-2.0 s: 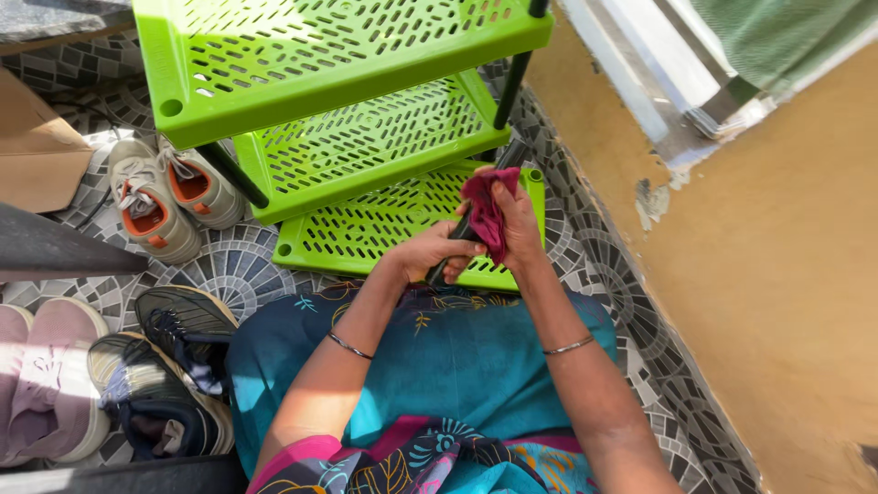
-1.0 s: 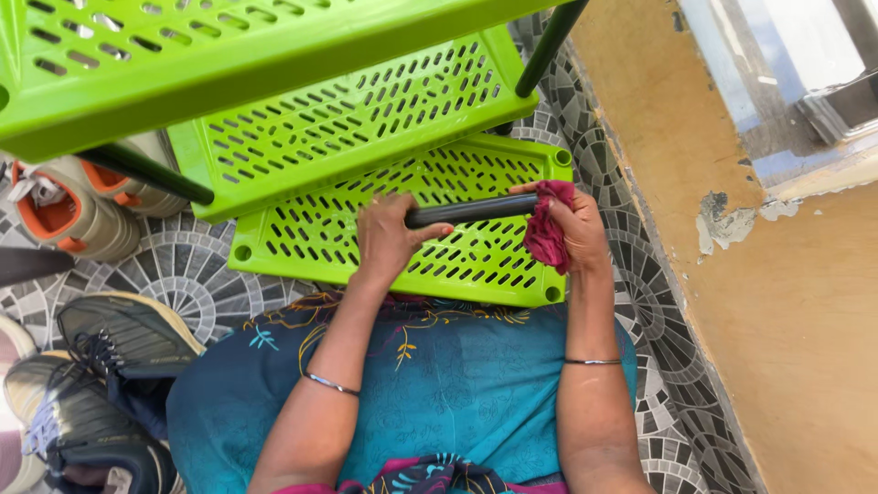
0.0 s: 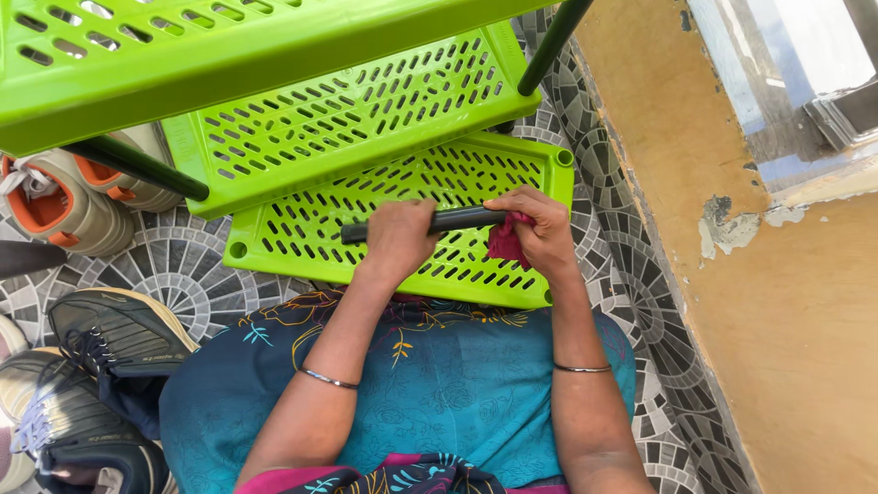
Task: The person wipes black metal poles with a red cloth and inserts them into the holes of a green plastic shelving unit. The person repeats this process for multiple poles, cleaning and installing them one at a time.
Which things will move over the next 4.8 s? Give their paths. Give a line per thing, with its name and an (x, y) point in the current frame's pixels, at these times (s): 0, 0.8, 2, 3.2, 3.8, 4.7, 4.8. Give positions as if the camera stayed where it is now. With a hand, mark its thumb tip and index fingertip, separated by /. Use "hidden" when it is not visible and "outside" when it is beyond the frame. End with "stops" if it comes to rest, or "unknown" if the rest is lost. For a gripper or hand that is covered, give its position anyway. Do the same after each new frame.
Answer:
black metal pole: (428, 222) (460, 216) (472, 202) (418, 198) (403, 193) (424, 196) (429, 197)
red cloth: (509, 239) (497, 229) (483, 242) (495, 250) (515, 231) (555, 199) (509, 192)
left hand: (435, 227)/(427, 217) (478, 225)/(468, 212) (485, 204)/(482, 177) (473, 225)/(485, 210) (468, 203)/(479, 182) (452, 196)/(446, 177) (457, 200)/(455, 183)
right hand: (517, 218)/(492, 203) (503, 205)/(499, 180) (471, 214)/(476, 191) (497, 229)/(486, 201) (511, 208)/(513, 188) (576, 178)/(578, 160) (519, 182)/(519, 160)

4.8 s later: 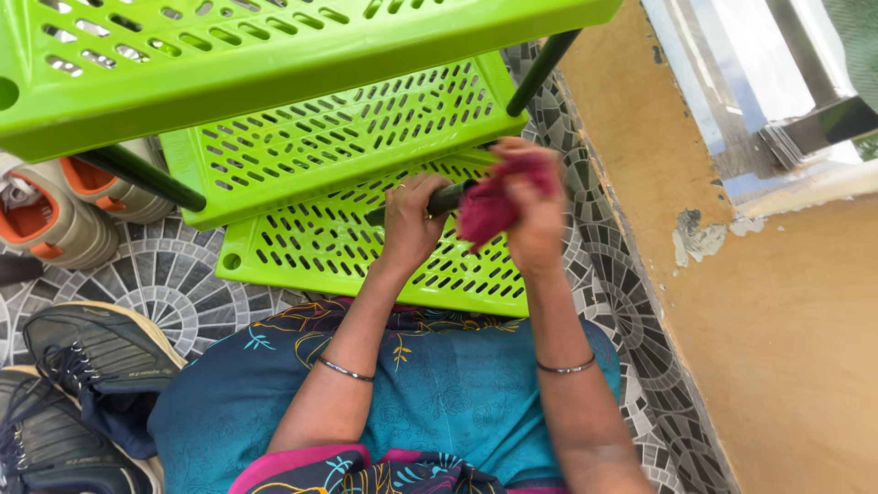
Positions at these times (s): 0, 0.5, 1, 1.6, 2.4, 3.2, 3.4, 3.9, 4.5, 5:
black metal pole: (423, 204) (443, 215) (453, 212) (433, 193) (423, 215) (442, 220) (436, 225) (436, 228) (412, 197) (421, 197)
red cloth: (499, 199) (498, 259) (495, 282) (479, 186) (545, 233) (522, 202) (513, 232) (525, 263) (498, 266) (492, 203)
left hand: (449, 208)/(447, 191) (467, 220)/(476, 217) (413, 182)/(388, 163) (450, 190)/(439, 192) (464, 207)/(448, 205) (474, 217)/(466, 214) (473, 231)/(473, 221) (476, 235)/(479, 234) (425, 156)/(415, 163) (450, 204)/(468, 189)
right hand: (508, 190)/(508, 169) (501, 256)/(491, 232) (499, 275)/(496, 255) (506, 194)/(512, 159) (529, 216)/(530, 193) (509, 216)/(522, 186) (505, 242)/(497, 218) (513, 261)/(500, 252) (497, 263)/(502, 235) (486, 203)/(484, 186)

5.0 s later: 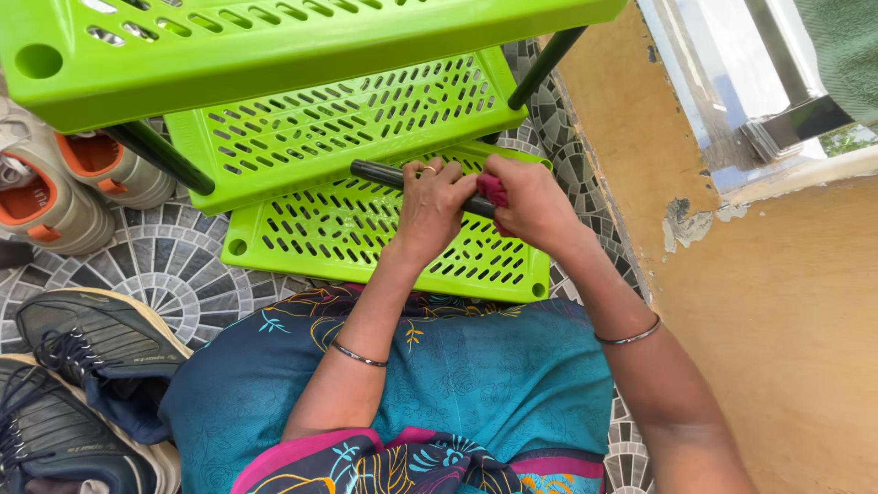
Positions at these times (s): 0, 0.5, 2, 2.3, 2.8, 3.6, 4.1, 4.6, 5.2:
black metal pole: (425, 189) (414, 181) (491, 226) (498, 226) (457, 230) (435, 198) (444, 230) (443, 220) (429, 218)
red cloth: (495, 196) (543, 202) (559, 213) (571, 209) (568, 174) (443, 222) (513, 212) (488, 195) (502, 181)
left hand: (454, 197)/(472, 182) (447, 184)/(457, 176) (511, 246)/(499, 222) (516, 244)/(518, 214) (468, 168)/(475, 183) (413, 143)/(430, 137) (471, 177)/(472, 175) (479, 197)/(472, 188) (461, 189)/(450, 181)
right hand: (490, 196)/(489, 179) (551, 181)/(541, 176) (530, 225)/(545, 226) (544, 220)/(563, 223) (600, 172)/(563, 155) (438, 241)/(453, 189) (508, 231)/(545, 179) (505, 204)/(492, 187) (508, 204)/(528, 174)

